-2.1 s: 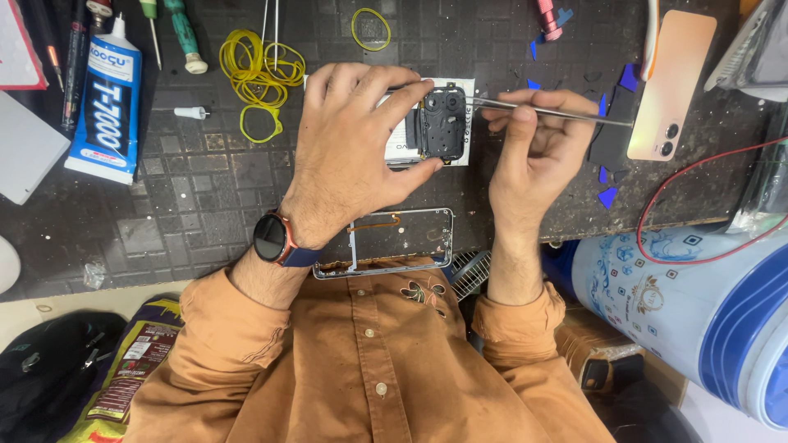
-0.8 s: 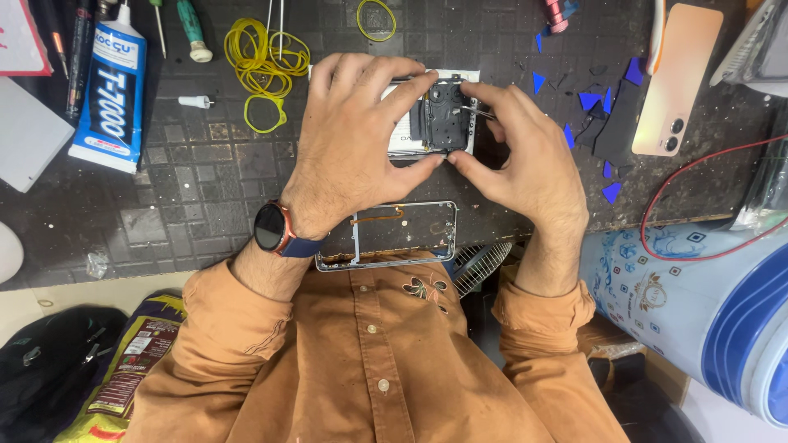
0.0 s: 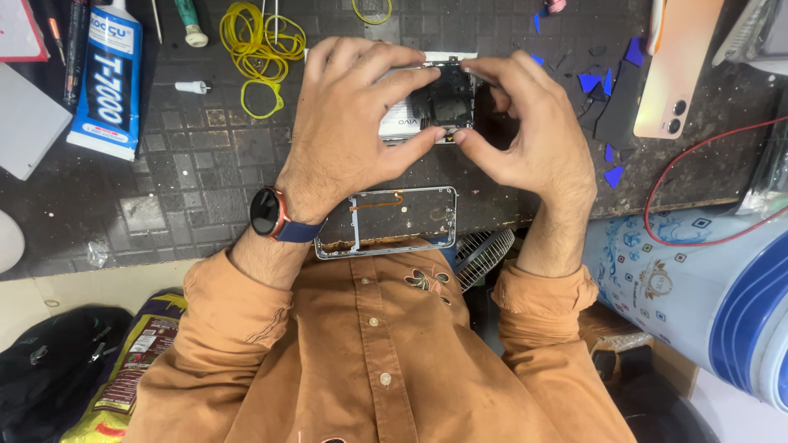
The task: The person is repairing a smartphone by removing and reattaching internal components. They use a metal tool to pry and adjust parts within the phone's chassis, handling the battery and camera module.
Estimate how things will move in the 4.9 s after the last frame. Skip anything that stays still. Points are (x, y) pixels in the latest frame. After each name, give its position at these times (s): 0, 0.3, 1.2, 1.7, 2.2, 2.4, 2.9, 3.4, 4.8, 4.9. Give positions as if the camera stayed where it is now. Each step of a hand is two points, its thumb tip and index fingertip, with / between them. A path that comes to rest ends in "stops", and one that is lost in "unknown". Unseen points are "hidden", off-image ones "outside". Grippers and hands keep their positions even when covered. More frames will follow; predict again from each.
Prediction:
black plastic motherboard cover: (445, 97) (446, 94) (447, 88) (445, 85) (444, 80) (444, 79) (446, 77) (456, 96) (448, 92) (448, 91)
metal tweezers: (530, 90) (610, 105) (512, 139) (508, 144) stops
right hand: (469, 127)/(479, 66) (595, 110)/(565, 106) (503, 128)/(516, 141) (494, 127)/(509, 142) stops

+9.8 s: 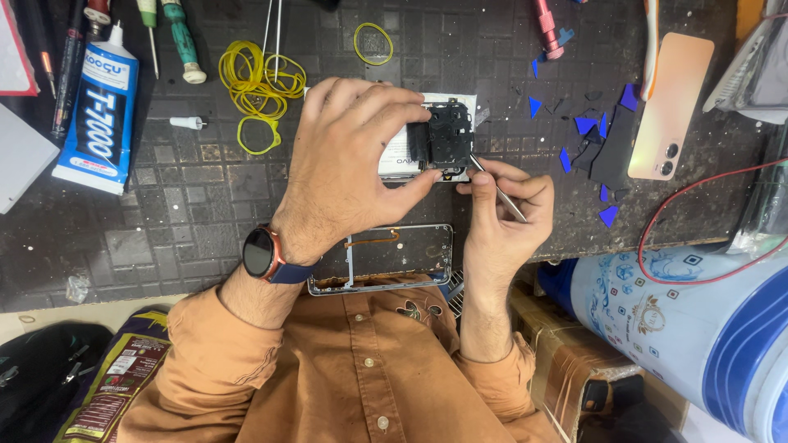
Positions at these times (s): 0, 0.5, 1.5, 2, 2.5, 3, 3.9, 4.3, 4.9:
black plastic motherboard cover: (445, 137) (444, 136) (406, 87) (391, 80) (395, 82) (394, 84) (387, 88) (433, 161) (387, 230)
metal tweezers: (499, 190) (500, 190) (518, 175) (461, 134) (460, 132) (454, 128) (461, 131) hidden hidden
left hand: (438, 172)/(427, 113) (441, 170)/(433, 106) (384, 102)/(377, 93) (362, 99)/(349, 90) (366, 101)/(353, 91) (364, 100)/(351, 90) (359, 104)/(343, 93) (401, 172)/(394, 174) (384, 249)/(365, 252)
right hand: (483, 170)/(501, 186) (491, 175)/(509, 188) (562, 205)/(546, 195) (456, 139)/(455, 122) (437, 120)/(451, 114) (438, 121)/(449, 108) (449, 122)/(461, 106) (561, 18)/(569, 6) (151, 55)/outside

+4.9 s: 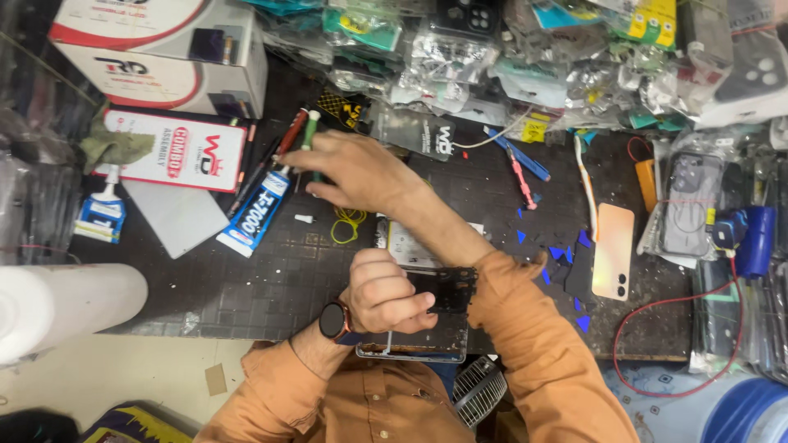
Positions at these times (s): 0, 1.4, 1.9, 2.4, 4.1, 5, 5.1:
black plastic motherboard cover: (443, 290) (367, 209) (360, 213) (207, 233) (330, 225) (407, 248) (408, 248)
left hand: (438, 308)/(431, 300) (360, 212)/(352, 202) (349, 212)/(338, 195) (205, 244)/(208, 230) (320, 233)/(309, 231) (393, 259)/(394, 258) (393, 258)/(393, 257)

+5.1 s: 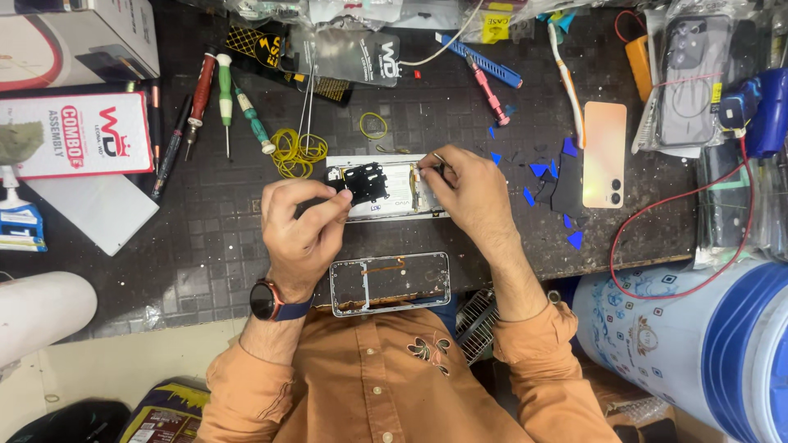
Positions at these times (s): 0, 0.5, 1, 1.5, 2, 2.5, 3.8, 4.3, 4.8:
black plastic motherboard cover: (362, 183) (361, 182) (357, 180) (359, 181) (358, 181) (356, 181) (358, 182) (359, 184) (376, 207)
metal tweezers: (442, 165) (439, 167) (447, 167) (442, 168) (445, 169) (464, 162) (438, 178) (440, 177) (444, 176)
left hand: (349, 197)/(345, 197) (348, 197)/(342, 197) (345, 196)/(337, 196) (347, 198)/(339, 197) (346, 197)/(337, 198) (345, 195)/(336, 198) (347, 196)/(339, 198) (350, 199)/(347, 200) (359, 219)/(359, 223)
right hand: (427, 171)/(428, 162) (428, 173)/(434, 166) (434, 170)/(434, 161) (431, 174)/(430, 164) (430, 175)/(430, 163) (444, 167)/(445, 160) (428, 178)/(425, 166) (426, 179)/(425, 166) (430, 181)/(431, 171)

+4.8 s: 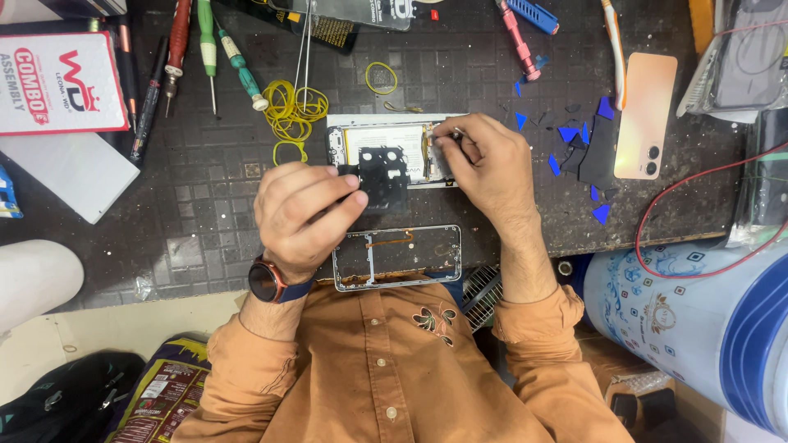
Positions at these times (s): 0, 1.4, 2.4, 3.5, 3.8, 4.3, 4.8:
black plastic motherboard cover: (378, 175) (436, 201) (440, 225) (435, 228) (442, 230) (448, 244) (449, 305)
metal tweezers: (461, 135) (493, 237) (501, 230) (494, 227) (494, 226) (511, 236) hidden
left hand: (359, 187)/(358, 194) (431, 215)/(430, 184) (448, 237)/(442, 209) (451, 238)/(438, 216) (452, 240)/(444, 223) (456, 256)/(445, 233) (438, 267)/(456, 264)
right hand: (444, 140)/(445, 128) (459, 223)/(464, 209) (469, 230)/(481, 224) (465, 233)/(476, 224) (466, 230)/(476, 219) (469, 238)/(477, 235) (455, 266)/(457, 266)

